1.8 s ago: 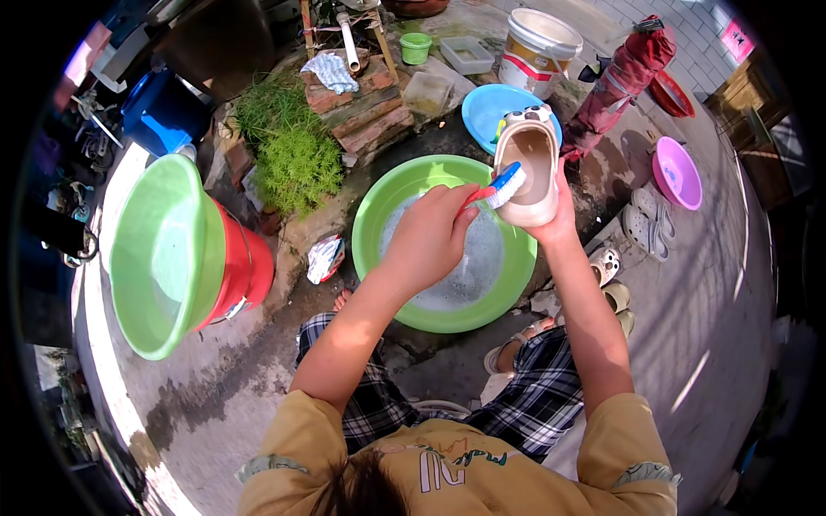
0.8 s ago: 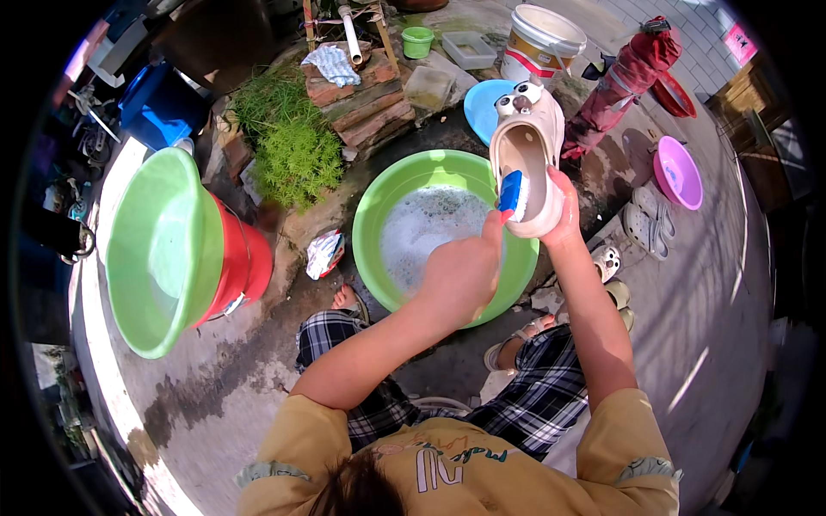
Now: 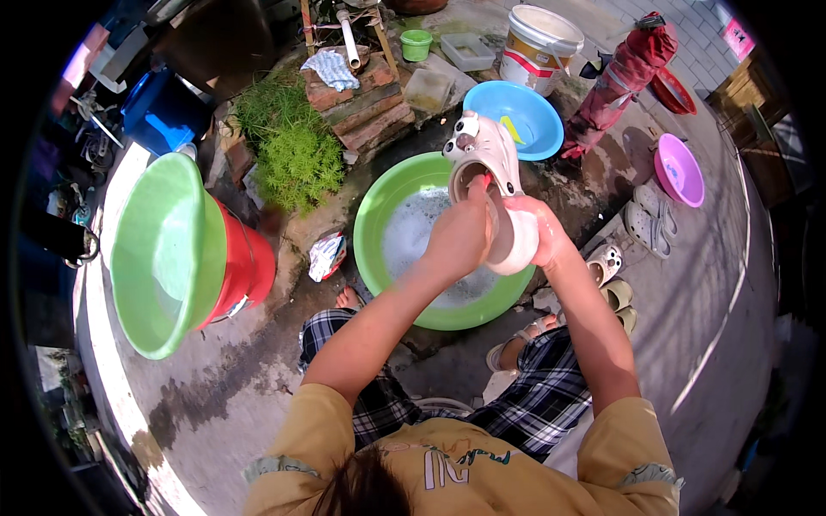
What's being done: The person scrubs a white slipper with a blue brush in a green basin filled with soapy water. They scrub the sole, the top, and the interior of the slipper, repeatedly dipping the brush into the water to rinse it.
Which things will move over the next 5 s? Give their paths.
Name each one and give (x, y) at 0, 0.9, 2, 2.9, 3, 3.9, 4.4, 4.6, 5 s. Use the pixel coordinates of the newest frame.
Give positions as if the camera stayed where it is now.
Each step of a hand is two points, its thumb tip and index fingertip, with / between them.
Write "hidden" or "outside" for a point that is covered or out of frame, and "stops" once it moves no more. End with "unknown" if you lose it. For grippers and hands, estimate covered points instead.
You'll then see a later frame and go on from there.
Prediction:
white clog slipper with cartoon face: (493, 183) (477, 191) (480, 199) (519, 172) (499, 179) (476, 195) (475, 191) (520, 170) (514, 178)
blue scrub brush with red handle: (485, 182) hidden hidden (500, 199) (477, 195) hidden hidden (507, 195) (497, 184)
left hand: (485, 216)/(477, 180) (474, 210)/(468, 184) (479, 212)/(476, 187) (487, 228)/(488, 200) (475, 216)/(474, 191) (470, 189)/(471, 169) (463, 202)/(461, 194) (483, 238)/(490, 203) (486, 237)/(488, 197)
right hand: (506, 196)/(484, 195) (490, 189)/(469, 200) (492, 190)/(466, 196) (525, 170)/(504, 168) (503, 183)/(488, 173) (483, 198)/(462, 204) (474, 208)/(483, 185) (522, 173)/(523, 158) (530, 169)/(509, 171)

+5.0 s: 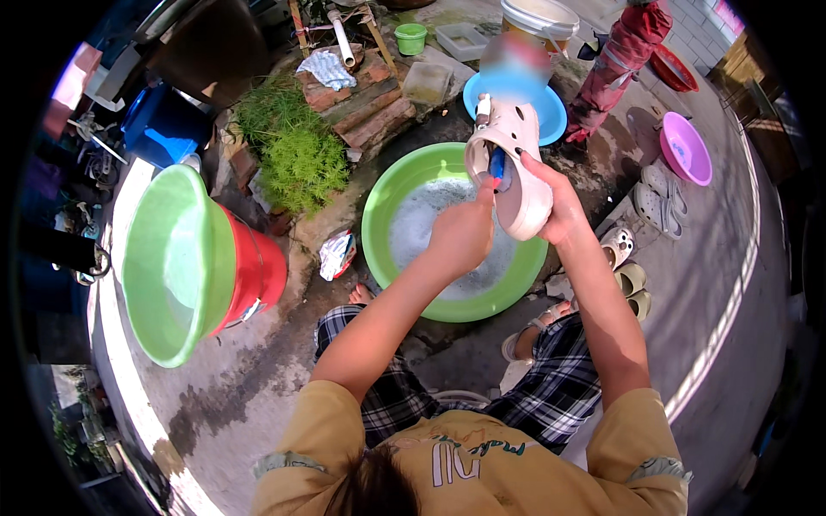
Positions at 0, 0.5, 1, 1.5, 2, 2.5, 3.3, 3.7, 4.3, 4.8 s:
white clog slipper with cartoon face: (511, 164) (518, 146) (524, 131) (464, 172) (481, 161) (518, 146) (495, 128) (516, 144) (449, 183) (465, 169)
blue scrub brush with red handle: (494, 172) (511, 176) (530, 172) (496, 172) (466, 172) (484, 187) (467, 160) (492, 171) hidden hidden
left hand: (487, 226)/(486, 185) (497, 243)/(494, 187) (504, 249)/(507, 184) (462, 196)/(456, 155) (468, 202)/(466, 176) (468, 209)/(476, 184) (465, 193)/(462, 161) (475, 212)/(481, 177) (456, 191)/(454, 174) (457, 200)/(456, 177)
right hand: (526, 153)/(506, 157) (550, 144)/(517, 140) (568, 140)/(522, 132) (479, 195)/(459, 190) (489, 168)/(472, 168) (512, 148)/(512, 137) (491, 138)/(485, 125) (517, 143)/(492, 145) (450, 193)/(445, 188) (468, 187)/(473, 165)

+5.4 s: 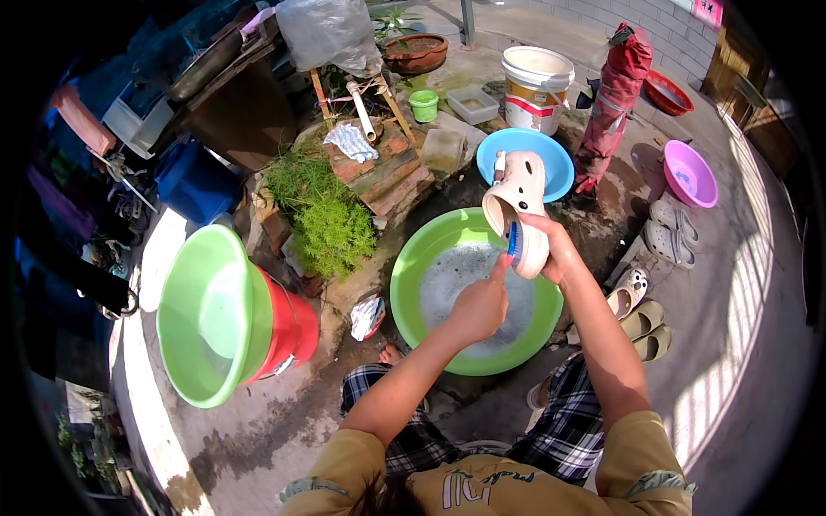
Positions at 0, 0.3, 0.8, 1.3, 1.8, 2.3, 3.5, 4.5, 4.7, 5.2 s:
white clog slipper with cartoon face: (519, 209) (484, 233) (517, 216) (485, 229) (530, 197) (511, 209) (484, 244) (487, 257) (480, 260) (483, 245)
blue scrub brush with red handle: (511, 246) (516, 245) (525, 243) (491, 220) (455, 197) (458, 200) (491, 228) (471, 218) (421, 205) (410, 209)
left hand: (500, 296)/(502, 274) (479, 269)/(470, 242) (513, 297)/(511, 258) (485, 270)/(475, 242) (436, 228)/(441, 214) (446, 222)/(447, 198) (469, 241)/(474, 217) (464, 247)/(466, 227) (440, 232)/(438, 211) (400, 219)/(422, 231)
right hand: (520, 221)/(519, 200) (491, 251)/(492, 224) (536, 210)/(512, 211) (494, 248)/(497, 215) (559, 193)/(519, 194) (545, 198)/(499, 206) (511, 282)/(499, 226) (518, 282)/(498, 251) (517, 287)/(497, 256) (541, 273)/(501, 263)

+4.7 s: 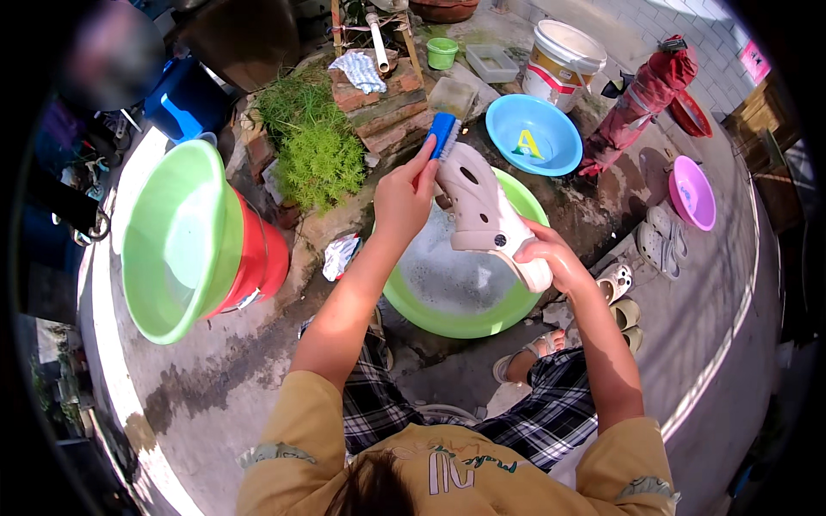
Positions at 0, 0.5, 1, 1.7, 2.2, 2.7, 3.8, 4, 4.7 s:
white clog slipper with cartoon face: (488, 217) (497, 201) (488, 187) (494, 187) (533, 221) (517, 216) (519, 209) (527, 211) (542, 217)
blue scrub brush with red handle: (439, 143) (425, 145) (397, 155) (421, 166) (493, 176) (493, 185) (472, 161) (506, 189) (491, 168)
left hand: (454, 176)/(456, 154) (412, 154)/(433, 172) (432, 166)/(430, 178) (457, 192)/(444, 187) (497, 212)/(472, 159) (482, 214)/(478, 178) (480, 193)/(460, 153) (500, 219)/(491, 173) (490, 209)/(487, 169)
right hand: (524, 253)/(504, 217) (552, 245)/(508, 225) (538, 211)/(527, 180) (558, 185)/(518, 185) (513, 201)/(503, 209) (520, 197)/(506, 181) (515, 204)/(507, 187) (514, 206)/(507, 187) (504, 215)/(495, 193)

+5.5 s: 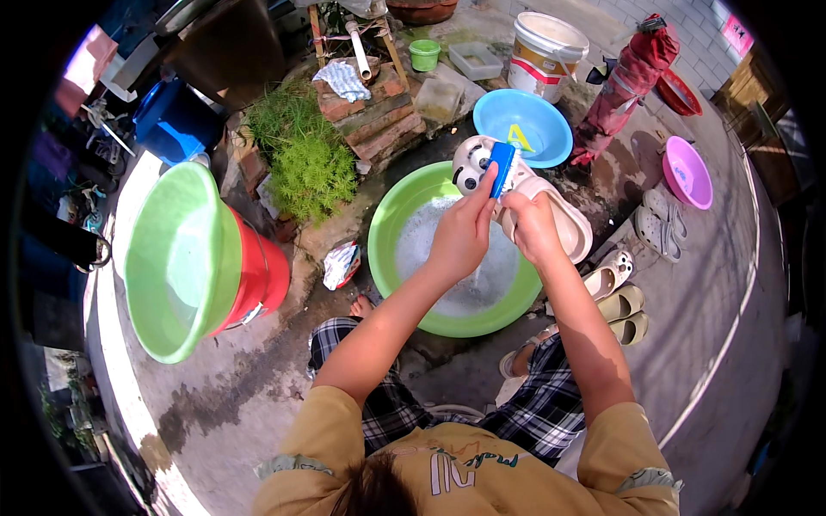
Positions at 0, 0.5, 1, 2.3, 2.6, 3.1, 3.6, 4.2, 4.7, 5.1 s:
white clog slipper with cartoon face: (521, 191) (543, 191) (547, 191) (541, 196) (522, 194) (517, 220) (506, 202) (519, 191) (537, 193) (541, 191)
blue scrub brush with red handle: (498, 174) (493, 182) (496, 186) (458, 157) (453, 144) (481, 155) (487, 174) (480, 179) (482, 173) (494, 186)
left hand: (485, 199)/(486, 162) (486, 213)/(489, 173) (485, 213)/(495, 174) (468, 186)/(464, 156) (457, 170)/(445, 140) (475, 182)/(470, 154) (484, 207)/(472, 167) (476, 199)/(463, 165) (483, 200)/(478, 168) (484, 202)/(482, 171)
right hand: (503, 197)/(495, 170) (508, 181)/(514, 167) (505, 198)/(509, 192) (511, 202)/(507, 173) (510, 188)/(505, 166) (494, 211)/(484, 194) (517, 176)/(505, 166) (523, 178)/(516, 164) (512, 180)/(513, 166) (522, 183)/(523, 173)

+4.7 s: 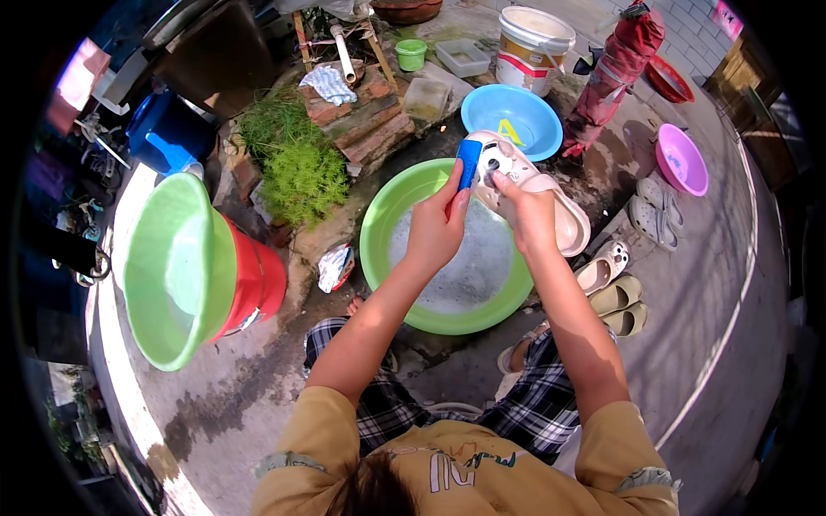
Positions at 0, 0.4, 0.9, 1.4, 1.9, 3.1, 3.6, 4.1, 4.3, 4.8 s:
white clog slipper with cartoon face: (523, 186) (527, 184) (524, 180) (517, 177) (523, 171) (535, 180) (505, 201) (498, 187) (525, 165) (499, 200)
blue scrub brush with red handle: (466, 169) (478, 181) (462, 151) (486, 166) (433, 144) (456, 182) (467, 177) (439, 142) (449, 169) (423, 149)
left hand: (468, 196)/(461, 164) (469, 198)/(465, 167) (461, 181)/(459, 148) (470, 188)/(467, 157) (429, 157)/(422, 136) (449, 197)/(451, 175) (450, 190)/(455, 169) (425, 177)/(426, 159) (437, 186)/(438, 162) (417, 174)/(415, 148)
right hand: (496, 174)/(497, 160) (508, 177)/(508, 167) (506, 183)/(508, 172) (493, 205)/(479, 184) (501, 195)/(497, 171) (527, 188)/(525, 177) (493, 214)/(497, 196) (509, 177)/(509, 164) (534, 158)/(532, 147) (502, 182)/(502, 174)

